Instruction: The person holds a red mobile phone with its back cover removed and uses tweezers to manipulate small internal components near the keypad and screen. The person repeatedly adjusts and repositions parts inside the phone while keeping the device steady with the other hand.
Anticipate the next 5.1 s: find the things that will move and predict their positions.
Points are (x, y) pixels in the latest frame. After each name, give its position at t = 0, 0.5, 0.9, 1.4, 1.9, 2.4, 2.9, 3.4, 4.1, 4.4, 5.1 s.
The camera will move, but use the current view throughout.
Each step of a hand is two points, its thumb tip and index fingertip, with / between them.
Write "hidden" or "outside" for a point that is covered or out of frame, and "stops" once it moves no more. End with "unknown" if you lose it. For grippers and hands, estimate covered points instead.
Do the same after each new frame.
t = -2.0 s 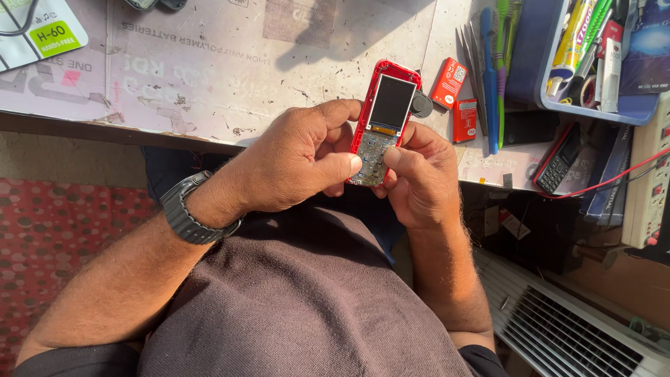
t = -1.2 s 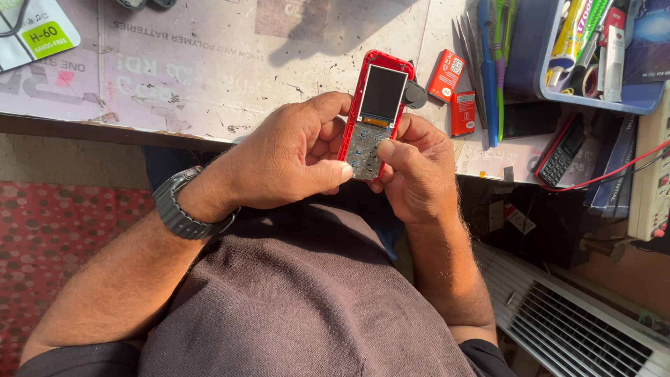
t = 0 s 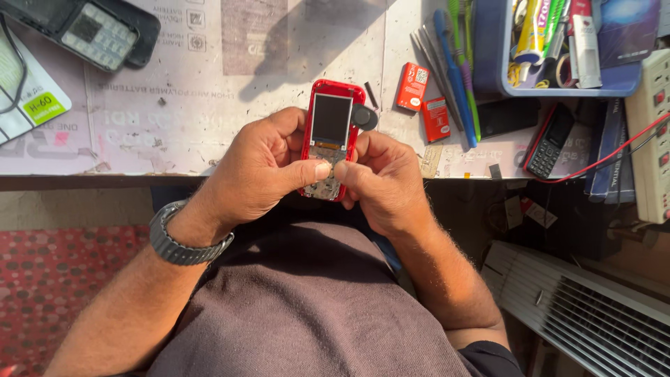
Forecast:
red opened mobile phone: (330, 140) (329, 140) (330, 140) (319, 133) (321, 140) (324, 142) (327, 148) (330, 153) (328, 150) (329, 147) (315, 139)
left hand: (326, 167)/(335, 137) (325, 165)/(334, 131) (325, 166)/(333, 132) (317, 156)/(322, 129) (324, 159)/(325, 116) (330, 159)/(334, 117) (333, 168)/(338, 123) (335, 174)/(340, 126) (324, 171)/(333, 125) (327, 166)/(336, 126) (313, 153)/(327, 115)
right hand: (339, 164)/(347, 165) (339, 166)/(341, 161) (338, 164)/(340, 159) (341, 190)/(337, 174) (340, 195)/(337, 183) (345, 176)/(342, 175) (352, 184)/(346, 182) (354, 188)/(348, 187) (354, 185)/(348, 182) (356, 181)/(348, 179) (431, 169)/(443, 159)

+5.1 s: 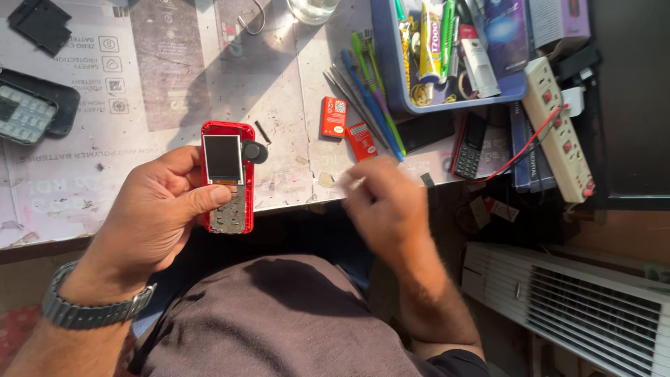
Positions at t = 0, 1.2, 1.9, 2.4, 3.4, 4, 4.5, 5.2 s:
red opened mobile phone: (228, 177) (213, 174) (215, 167) stops
metal tweezers: (357, 108) (354, 197) (302, 231) (298, 226) (289, 230) (287, 231) (282, 232) (280, 231)
left hand: (227, 190)/(238, 154) (205, 177)/(219, 151) (208, 170)/(215, 146) (209, 170)/(218, 144) (208, 169)/(221, 147) (216, 169)/(222, 144) (212, 167)/(218, 143) (211, 166)/(217, 140)
right hand: (344, 187)/(351, 176) (318, 200)/(313, 172) (263, 223)/(256, 206) (264, 219)/(260, 199) (265, 219)/(262, 201) (268, 215)/(264, 199) (261, 217)/(258, 201) (264, 217)/(256, 204)

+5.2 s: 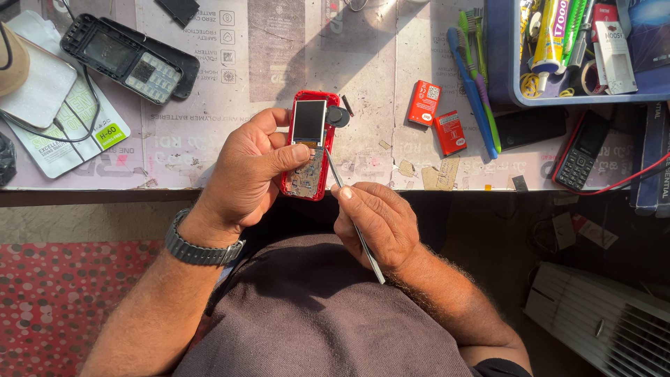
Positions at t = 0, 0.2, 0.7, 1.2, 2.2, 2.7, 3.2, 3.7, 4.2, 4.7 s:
metal tweezers: (355, 217) (355, 215) (360, 219) (395, 230) (400, 163) (396, 168) (413, 167) (400, 161) stops
left hand: (303, 145)/(310, 120) (303, 145)/(310, 120) (306, 146)/(312, 122) (306, 151)/(311, 121) (309, 157)/(310, 125) (308, 158)/(307, 126) (306, 156)/(308, 128) (309, 158)/(309, 128) (308, 156)/(306, 129) (304, 155)/(306, 128)
right hand: (345, 200)/(342, 187) (344, 200)/(344, 187) (348, 202)/(350, 190) (374, 204)/(381, 189) (375, 167)/(366, 160) (400, 146)/(369, 150) (381, 175)/(390, 152) (375, 168)/(384, 151) (374, 162)/(386, 150) (376, 161)/(389, 149)

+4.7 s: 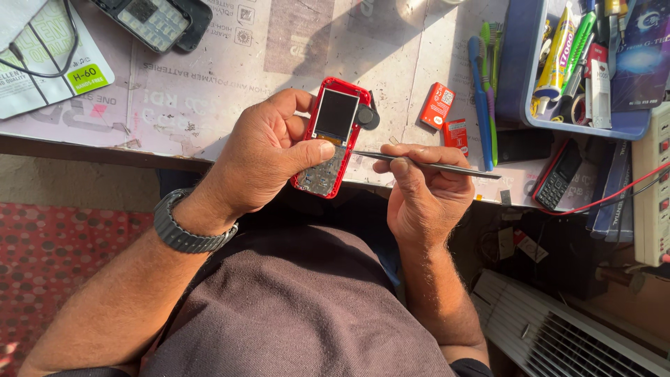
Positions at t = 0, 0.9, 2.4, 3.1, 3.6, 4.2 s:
metal tweezers: (426, 164) (430, 172) (438, 187) (434, 186) (430, 183) (430, 179)
right hand: (400, 163)/(416, 153) (403, 173)/(422, 158) (408, 183)/(429, 172) (403, 184)/(424, 172) (399, 183)/(417, 168) (401, 181)/(417, 166)

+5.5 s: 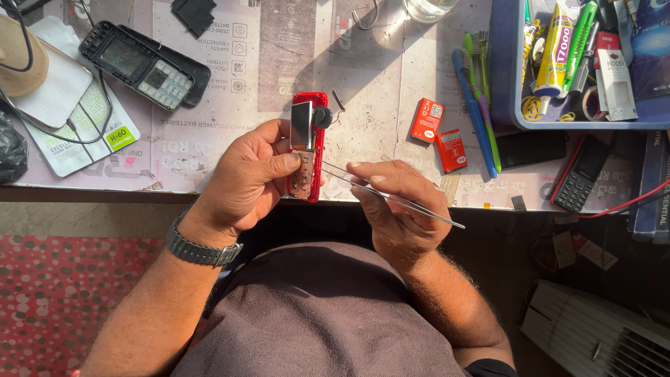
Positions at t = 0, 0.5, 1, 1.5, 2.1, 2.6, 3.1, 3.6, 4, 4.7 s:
metal tweezers: (393, 196) (406, 187) (398, 192) (392, 182) (407, 191) (402, 192) (399, 189) (391, 198) (386, 201) (391, 206)
left hand: (296, 154)/(310, 134) (305, 159)/(312, 128) (306, 166)/(308, 136) (300, 168)/(305, 145) (293, 155)/(308, 143) (298, 153)/(314, 142) (299, 151)/(314, 139) (292, 146)/(317, 140) stops
right hand: (357, 192)/(373, 179) (377, 190)/(390, 175) (376, 194)/(388, 178) (370, 185)/(382, 174) (380, 194)/(397, 179) (369, 192)/(385, 177) (365, 188)/(380, 172) (353, 195)/(372, 180) (348, 191)/(367, 181) (352, 194)/(372, 186)

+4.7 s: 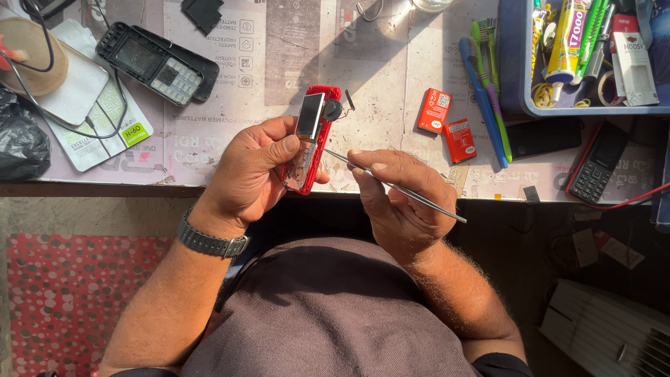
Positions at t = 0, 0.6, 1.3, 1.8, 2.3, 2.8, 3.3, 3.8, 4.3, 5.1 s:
red opened mobile phone: (312, 140) (310, 139) (315, 139) (315, 137) (314, 138) (310, 142) (322, 151) (326, 150) (325, 147) (321, 145)
metal tweezers: (395, 186) (395, 185) (393, 184) (387, 183) (410, 187) (397, 156) (369, 145) (370, 143) (372, 143) (377, 145)
left hand: (294, 134)/(320, 126) (294, 134)/(317, 127) (300, 137)/(318, 124) (300, 138)/(316, 123) (301, 137)/(319, 125) (300, 149)/(310, 126) (314, 158)/(324, 137) (318, 161)/(326, 137) (326, 172)/(316, 150) (322, 178)/(305, 136)
right hand: (356, 176)/(375, 165) (358, 177)/(377, 166) (356, 180)/(375, 165) (353, 178)/(372, 163) (371, 180)/(391, 165) (377, 167)/(369, 157) (332, 172)/(335, 161) (338, 166)/(337, 159) (339, 165)/(339, 163) (352, 167)/(341, 162)

